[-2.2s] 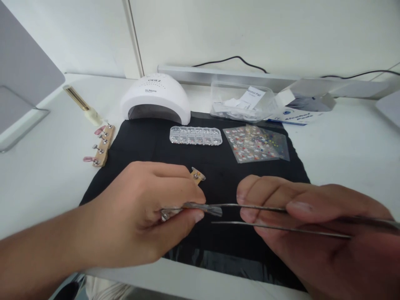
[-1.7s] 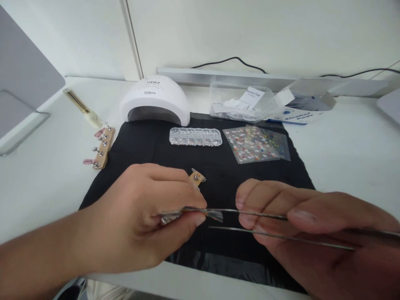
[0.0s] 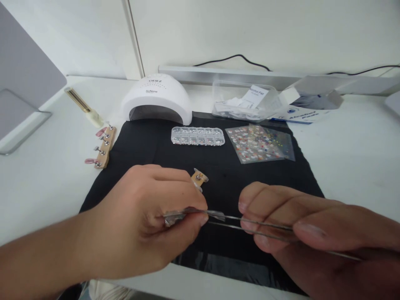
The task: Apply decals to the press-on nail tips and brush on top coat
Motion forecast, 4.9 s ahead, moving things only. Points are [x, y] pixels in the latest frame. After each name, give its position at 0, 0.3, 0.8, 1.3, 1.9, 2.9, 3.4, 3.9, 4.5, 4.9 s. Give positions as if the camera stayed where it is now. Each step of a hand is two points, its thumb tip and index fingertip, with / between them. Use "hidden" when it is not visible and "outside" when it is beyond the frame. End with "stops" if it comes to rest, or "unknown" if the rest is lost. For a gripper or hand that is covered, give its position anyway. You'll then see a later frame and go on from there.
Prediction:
metal tweezers: hidden hidden hidden hidden [326, 216] [328, 182] [381, 191] [310, 186] [272, 173] [269, 171]
clear sheet of orange decals: [195, 213] [195, 213] [199, 220] [198, 220] [166, 162] [150, 151] stops
wooden stand with clear nail tips: [198, 180] [198, 180] [198, 180] [198, 180] [198, 180] [182, 198] [202, 205] [224, 203] stops
small orange decal: hidden hidden hidden [202, 224] [213, 226] [208, 208] [219, 215] [202, 202] [197, 191] [197, 193]
left hand: [197, 208]/[201, 224] [196, 213]/[198, 231] [199, 219]/[203, 228] [184, 217]/[202, 228] [169, 154]/[173, 146] [162, 232]/[155, 209] [169, 207]/[168, 203] [188, 202]/[194, 193] [188, 201]/[193, 197] [186, 200]/[193, 198]

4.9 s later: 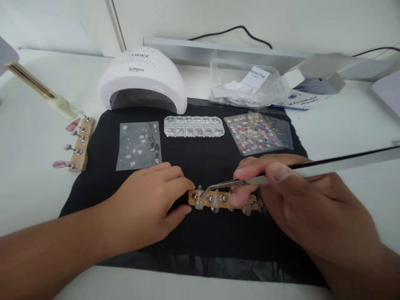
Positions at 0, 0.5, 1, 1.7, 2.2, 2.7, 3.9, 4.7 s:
metal tweezers: [303, 169] [293, 167] [295, 166] [295, 166] [296, 166] [295, 167] [344, 144] hidden
wooden stand with clear nail tips: [225, 200] [225, 200] [224, 200] [224, 200] [224, 201] [224, 200] [231, 202] [233, 205]
left hand: [185, 200]/[191, 196] [183, 200]/[191, 196] [183, 200]/[191, 196] [183, 199]/[191, 197] [183, 199]/[191, 196] [184, 199]/[190, 197] [183, 192]/[207, 199] [190, 188]/[208, 204]
right hand: [269, 162]/[242, 172] [263, 159]/[234, 170] [262, 160]/[236, 171] [259, 158]/[235, 170] [259, 157]/[237, 171] [265, 165]/[241, 172] [327, 118]/[298, 146] unknown

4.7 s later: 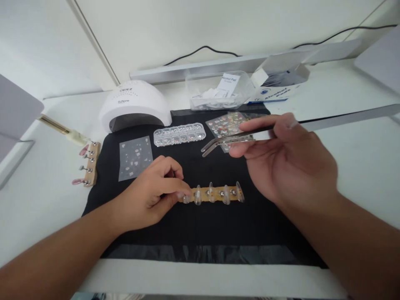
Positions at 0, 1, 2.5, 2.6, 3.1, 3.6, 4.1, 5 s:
metal tweezers: [303, 127] [302, 120] [288, 118] [283, 120] [255, 141] [283, 119] [270, 121] [291, 112]
clear sheet of orange decals: [136, 157] [136, 157] [144, 160] [144, 158] [145, 158] [144, 158] [144, 156] [160, 164]
left hand: [176, 186]/[193, 198] [175, 186]/[193, 197] [150, 153]/[162, 152] [150, 152]/[161, 151] [146, 154]/[151, 153] [149, 156]/[138, 139] [152, 159]/[132, 135] [138, 158]/[143, 163]
right hand: [274, 105]/[251, 134] [290, 98]/[253, 121] [264, 110]/[239, 116] [260, 113]/[237, 120] [240, 129]/[230, 129] [278, 100]/[262, 114] [266, 107]/[254, 115] [298, 102]/[268, 103]

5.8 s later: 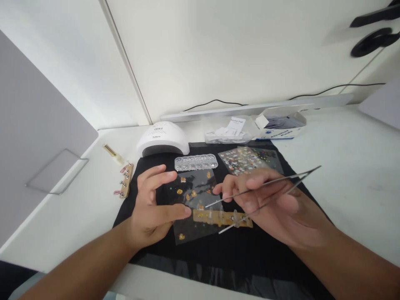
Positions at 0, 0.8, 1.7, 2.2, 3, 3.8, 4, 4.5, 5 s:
metal tweezers: [266, 193] [265, 202] [254, 198] [247, 199] [244, 205] [237, 206] [237, 205] [245, 204] [249, 206]
clear sheet of orange decals: [195, 205] [197, 209] [199, 208] [191, 202] [185, 197] [186, 198] [186, 198] [189, 193] [185, 195]
left hand: [175, 201]/[187, 214] [180, 206]/[193, 221] [187, 214]/[186, 200] [183, 212]/[189, 195] [179, 199]/[177, 191] [179, 199]/[179, 198] [181, 202]/[179, 192] [182, 205]/[185, 190] [177, 196]/[174, 187]
right hand: [286, 198]/[252, 185] [271, 221]/[241, 195] [254, 210]/[234, 190] [250, 214]/[230, 192] [244, 220]/[225, 194] [242, 221]/[223, 197] [243, 221]/[222, 196] [247, 228]/[222, 198] [247, 232]/[224, 200]

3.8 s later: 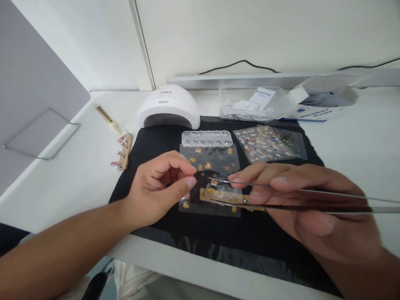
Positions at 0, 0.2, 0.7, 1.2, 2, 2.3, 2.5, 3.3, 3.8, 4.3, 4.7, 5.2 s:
metal tweezers: [306, 200] [308, 199] [336, 201] [351, 207] [354, 194] [349, 212] [354, 209] [350, 208] hidden [333, 219] [326, 200] [321, 189]
clear sheet of orange decals: [210, 179] [210, 179] [215, 173] [204, 175] [200, 174] [205, 174] [204, 175] [212, 176] [220, 189] [216, 189] [208, 182] [203, 183]
left hand: [195, 179]/[198, 178] [197, 182]/[199, 170] [198, 185]/[209, 169] [192, 174]/[191, 164] [193, 169]/[185, 158] [196, 173]/[189, 158] [195, 175]/[192, 158] [194, 187]/[202, 173] [203, 194]/[202, 184] [208, 201]/[218, 170] [203, 190]/[211, 167] [202, 183]/[202, 163]
right hand: [312, 223]/[278, 184] [316, 223]/[279, 183] [332, 237]/[284, 186] [332, 244]/[290, 191] [358, 226]/[305, 178] [348, 262]/[291, 199] [342, 251]/[296, 195] unknown

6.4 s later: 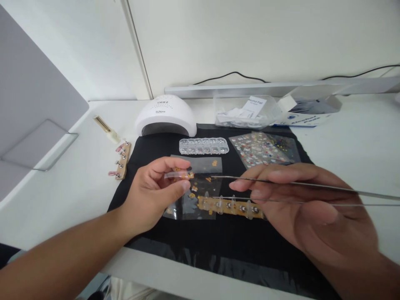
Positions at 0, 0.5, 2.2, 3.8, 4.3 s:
metal tweezers: [306, 193] [315, 197] outside outside hidden
clear sheet of orange decals: [193, 187] [198, 190] [168, 178] hidden hidden
clear sheet of multicolored decals: [278, 148] [278, 148] [278, 148] [328, 162] [328, 146]
left hand: [195, 183]/[190, 166] [195, 192]/[194, 174] [161, 162]/[158, 153] [283, 163]/[284, 151] [284, 158]/[283, 145]
right hand: [312, 208]/[277, 176] [315, 214]/[276, 179] outside [395, 110]/[377, 112] unknown

